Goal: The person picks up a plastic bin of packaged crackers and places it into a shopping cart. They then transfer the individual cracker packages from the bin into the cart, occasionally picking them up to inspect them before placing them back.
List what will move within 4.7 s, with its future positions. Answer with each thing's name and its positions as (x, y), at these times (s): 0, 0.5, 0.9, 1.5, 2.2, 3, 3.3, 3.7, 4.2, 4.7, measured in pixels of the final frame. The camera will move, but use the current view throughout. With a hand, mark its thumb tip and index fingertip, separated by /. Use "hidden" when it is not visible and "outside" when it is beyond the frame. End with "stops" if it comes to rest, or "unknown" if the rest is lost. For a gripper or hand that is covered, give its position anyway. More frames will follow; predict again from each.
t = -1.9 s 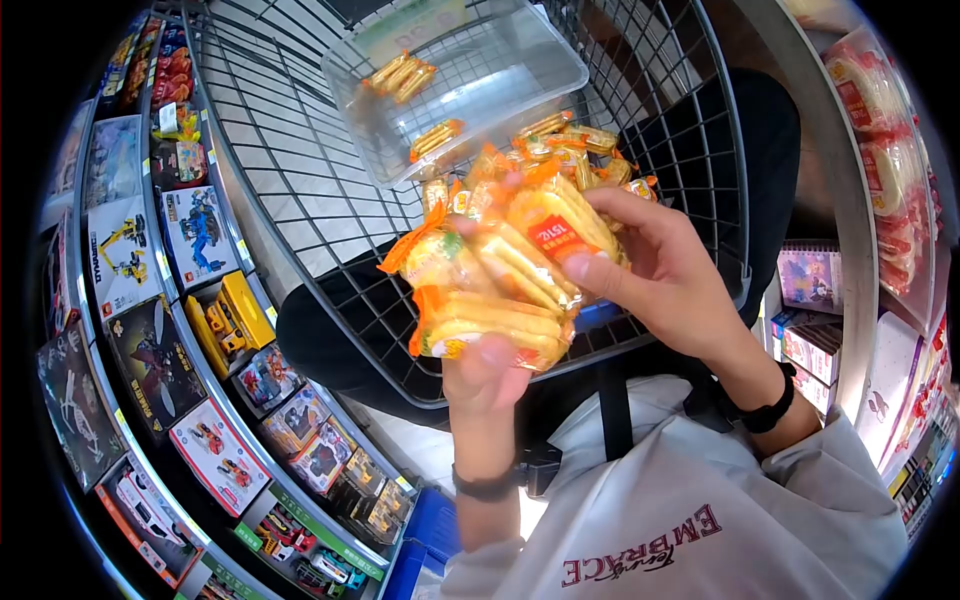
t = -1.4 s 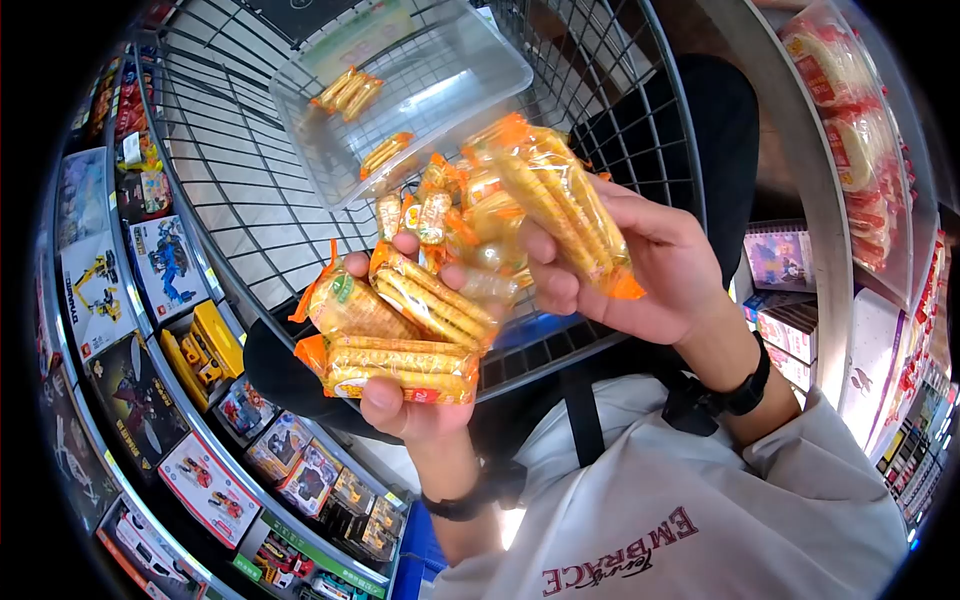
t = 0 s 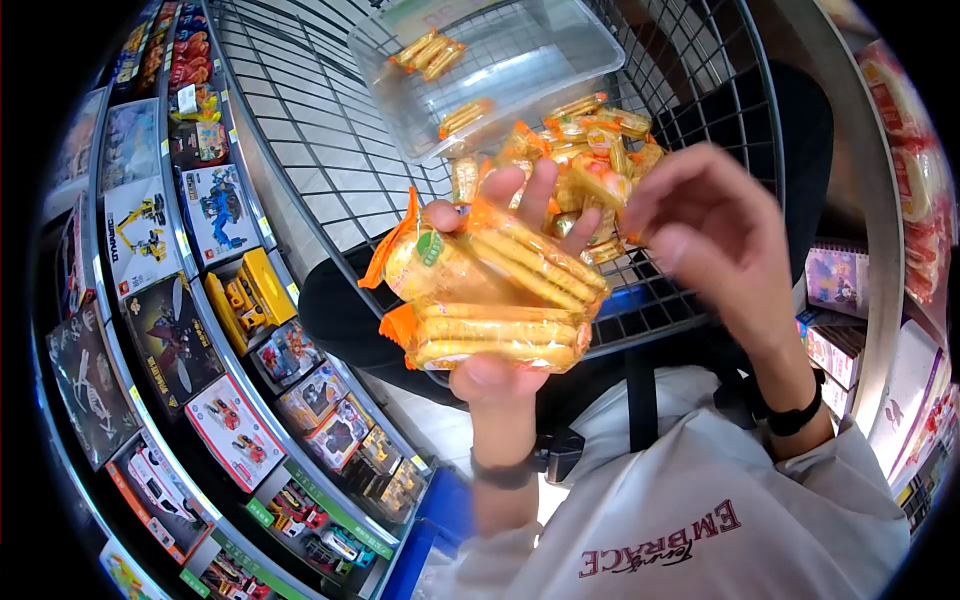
orange cracker packet with green logo: (442, 270) (466, 274) (476, 258) (461, 276) (444, 273) (497, 250) (497, 250) hidden hidden hidden
orange cracker packet: (535, 259) (562, 265) (567, 259) (602, 244) (653, 212) (578, 265) (602, 287) (584, 236) hidden hidden
orange cracker packet: (487, 336) (512, 343) (524, 329) (592, 300) (640, 262) hidden hidden hidden hidden hidden
left hand: (498, 363)/(457, 189) (510, 402)/(471, 184) (540, 363)/(473, 166) (533, 426)/(489, 215) (408, 304)/(445, 230) (624, 318)/(545, 201) (629, 329)/(553, 209) (494, 272)/(482, 220) (391, 222)/(388, 203) (402, 226)/(397, 212)
right hand: (651, 248)/(642, 185) (600, 311)/(590, 231) (608, 306)/(595, 227) (631, 344)/(615, 213) (693, 270)/(672, 172) (615, 261)/(566, 167) (625, 275)/(601, 211) (656, 255)/(630, 197) (475, 126)/(452, 103) (459, 75)/(401, 42)

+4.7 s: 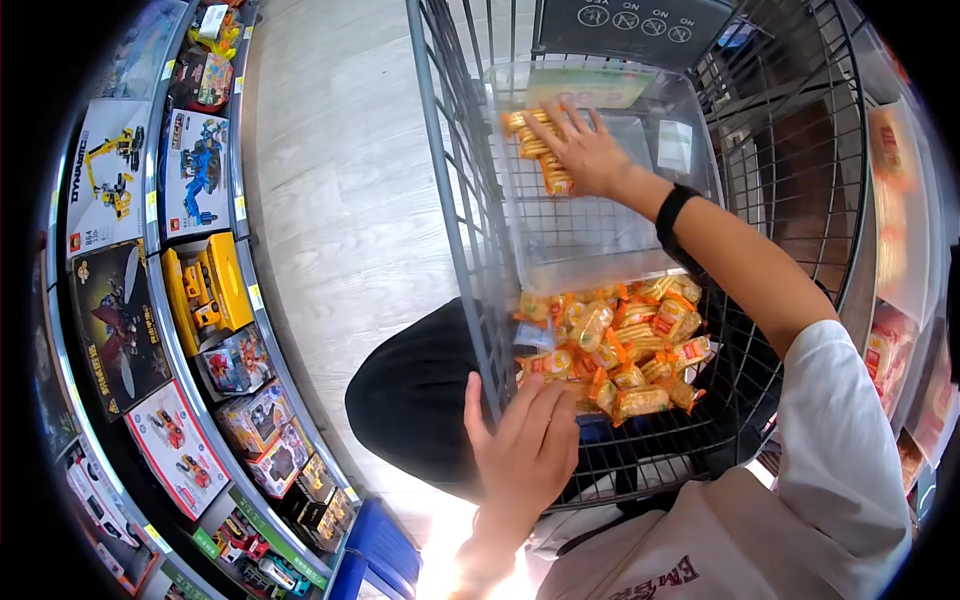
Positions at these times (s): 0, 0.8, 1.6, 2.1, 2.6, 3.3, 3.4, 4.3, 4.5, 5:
small bunch of orange cracker packets: (537, 141) (566, 148) (734, 464) (728, 461) (731, 449) (719, 446) (720, 446) (678, 483) (675, 482) (668, 480)
left hand: (566, 411)/(566, 398) (563, 405)/(565, 396) (720, 489)/(759, 457) (734, 508)/(748, 470) (711, 491)/(728, 464) (700, 479)/(722, 459) (699, 478)/(721, 460) (646, 512)/(670, 465) (660, 505)/(680, 459) (657, 488)/(673, 455)
right hand: (565, 178)/(531, 113) (590, 191)/(538, 118) (797, 447)/(763, 444) (791, 429)/(760, 416) (785, 431)/(738, 414) (766, 444)/(722, 417) (767, 444)/(725, 419) (704, 483)/(700, 430) (722, 463)/(693, 438) (731, 458)/(680, 431)

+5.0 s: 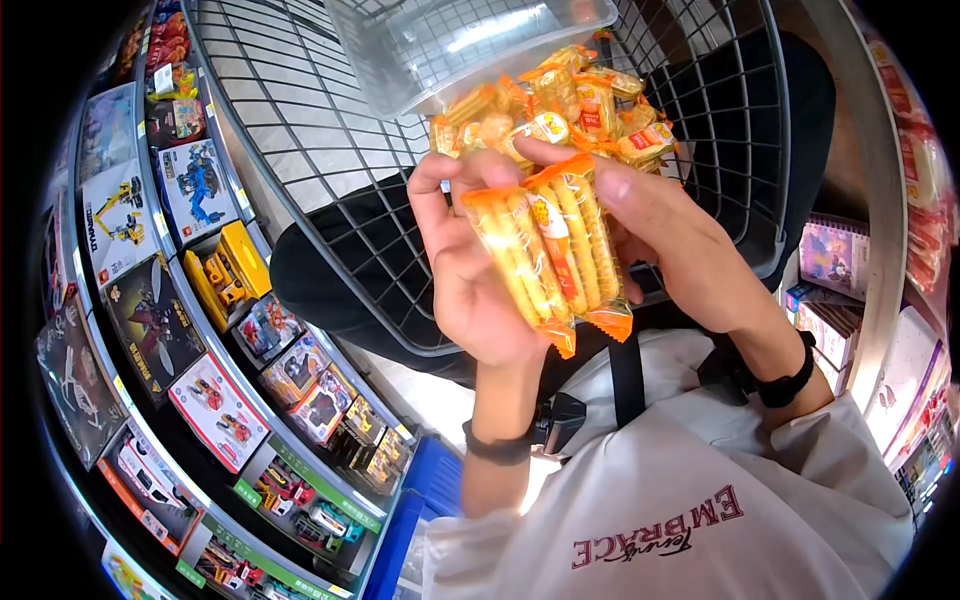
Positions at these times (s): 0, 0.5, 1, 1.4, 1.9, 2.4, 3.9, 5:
small bunch of orange cracker packets: (549, 252) (582, 246) hidden hidden hidden hidden hidden hidden
stack of orange cracker packets: hidden hidden hidden hidden hidden hidden (549, 130) (480, 140)
orange cracker packet with green logo: hidden hidden hidden hidden hidden hidden (554, 87) (518, 91)
left hand: (487, 246)/(449, 160) (495, 214)/(468, 141) (311, 117)/(334, 87) (282, 129)/(305, 113) (303, 121)/(318, 114) (300, 123)/(313, 121) (289, 108)/(301, 96) (509, 142)/(451, 104)
right hand: (613, 156)/(540, 165) (600, 227)/(577, 165) (601, 54)/(615, 37) (600, 51)/(598, 34) (585, 129)/(601, 105) (605, 233)/(547, 146) (588, 183)/(532, 110) (485, 118)/(485, 97)

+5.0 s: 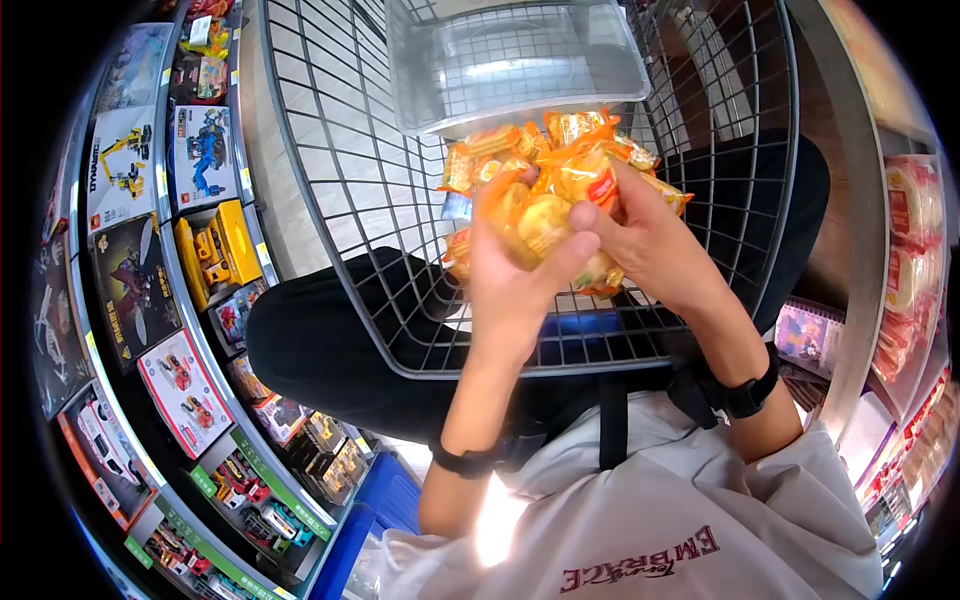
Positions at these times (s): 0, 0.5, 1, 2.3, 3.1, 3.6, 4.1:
stack of orange cracker packets: (543, 213) (453, 246) (480, 253) (441, 269) (454, 249) (481, 253) (504, 261)
orange cracker packet with green logo: (588, 177) (589, 201) (595, 212) (614, 172) (583, 191) (621, 231) (572, 263)
left hand: (572, 225)/(518, 167) (421, 223)/(449, 188) (437, 217)/(475, 174) (397, 258)/(415, 202) (438, 233)/(419, 193) (491, 232)/(458, 188) (526, 238)/(486, 204)
right hand: (559, 199)/(552, 169) (623, 146)/(549, 201) (593, 180)/(557, 172) (611, 127)/(561, 151) (556, 204)/(531, 156) (610, 230)/(609, 191) (565, 251)/(551, 198)

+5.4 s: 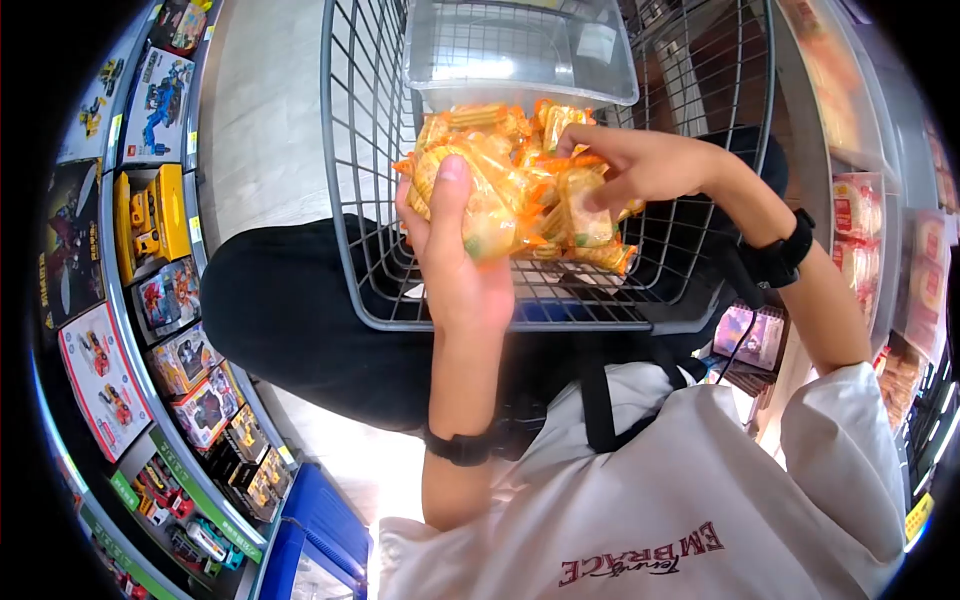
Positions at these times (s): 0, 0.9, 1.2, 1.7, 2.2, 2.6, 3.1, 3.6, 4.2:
stack of orange cracker packets: (474, 198) (488, 193) (490, 198) (490, 194) (516, 198) (538, 198) (520, 193) (509, 190) (580, 253)
orange cracker packets with green logo: hidden hidden hidden (629, 135) (530, 167) (485, 168) (505, 148) (545, 157) (608, 286)
left hand: (434, 160)/(444, 136) (443, 156)/(480, 123) (429, 162)/(459, 125) (495, 158)/(425, 153) (448, 147)/(494, 117) (416, 155)/(491, 114) (433, 150)/(467, 120) (480, 145)/(436, 134) (499, 202)/(515, 141)
right hand: (587, 204)/(562, 164) (554, 149)/(542, 143) (575, 217)/(564, 198) (638, 114)/(591, 64) (519, 131)/(493, 129) (504, 127)/(500, 97) (491, 138)/(467, 107) (558, 143)/(519, 135) (625, 293)/(603, 148)

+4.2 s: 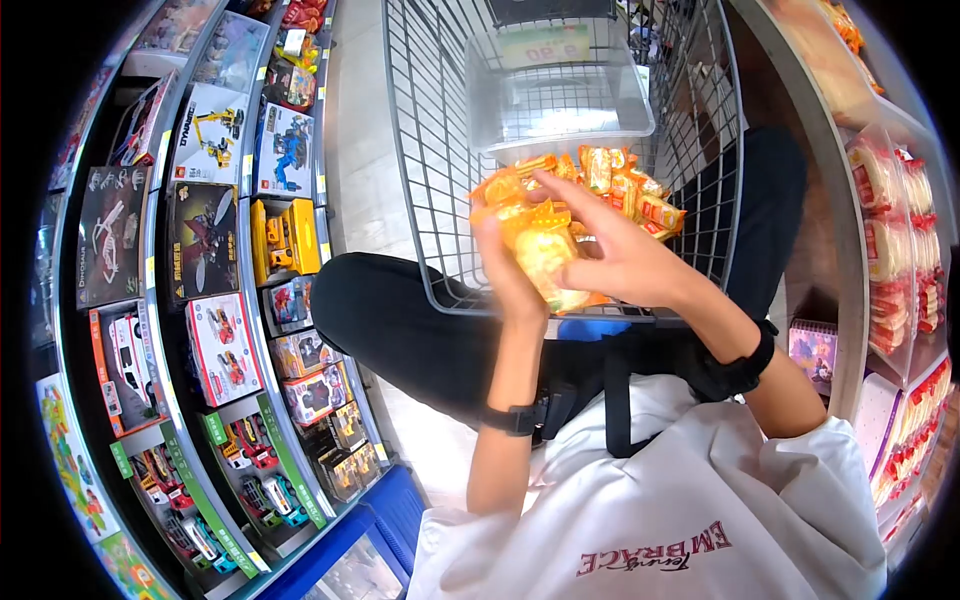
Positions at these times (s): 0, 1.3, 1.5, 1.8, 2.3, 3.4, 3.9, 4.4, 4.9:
stack of orange cracker packets: (537, 244) (495, 197) (428, 172) (461, 218) (396, 208) (395, 206) (400, 209) (406, 211) (412, 217)
orange cracker packets with green logo: (552, 264) (552, 175) (555, 103) (533, 72) (507, 69) (498, 86) (508, 84) stops
left hand: (473, 216)/(502, 180) (531, 196)/(478, 171) (474, 182)/(386, 152) (486, 229)/(440, 174) (403, 223)/(385, 192) (363, 233)/(389, 198) (358, 222)/(408, 204) (367, 224)/(414, 205) (377, 220)/(425, 208)
right hand: (563, 268)/(538, 173) (576, 157)/(537, 144) (569, 87)/(547, 86) (526, 49)/(533, 74) (493, 52)/(504, 64) (522, 94)/(498, 69) (510, 78)/(498, 71) (527, 94)/(510, 77) (524, 87)/(507, 59)

